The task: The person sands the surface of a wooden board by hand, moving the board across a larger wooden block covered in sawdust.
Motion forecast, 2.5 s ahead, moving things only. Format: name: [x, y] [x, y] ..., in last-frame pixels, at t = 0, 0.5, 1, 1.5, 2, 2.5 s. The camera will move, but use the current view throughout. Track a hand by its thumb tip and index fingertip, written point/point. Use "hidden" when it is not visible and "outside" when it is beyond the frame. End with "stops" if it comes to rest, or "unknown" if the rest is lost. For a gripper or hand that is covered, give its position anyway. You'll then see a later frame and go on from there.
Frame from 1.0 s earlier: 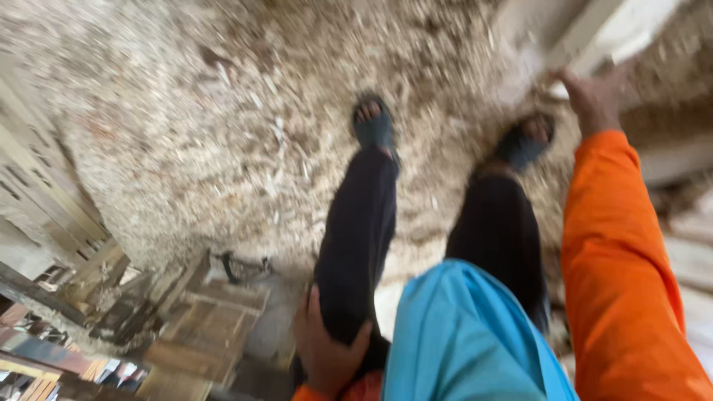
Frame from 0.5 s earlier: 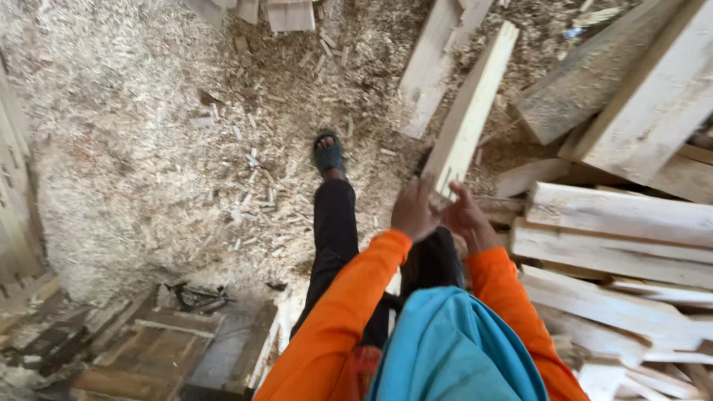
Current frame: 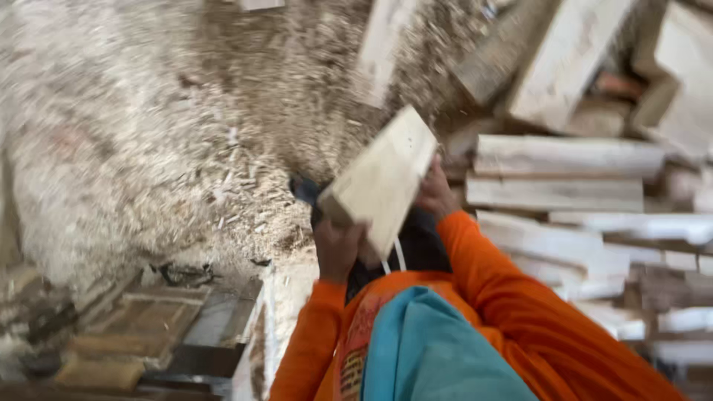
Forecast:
pale wooden board: [382, 178] [328, 253] outside outside outside outside
left hand: [366, 222]/[356, 216] [316, 358]/[320, 350] outside outside outside outside
right hand: [436, 157]/[406, 169] [330, 211]/[333, 206] outside outside outside outside

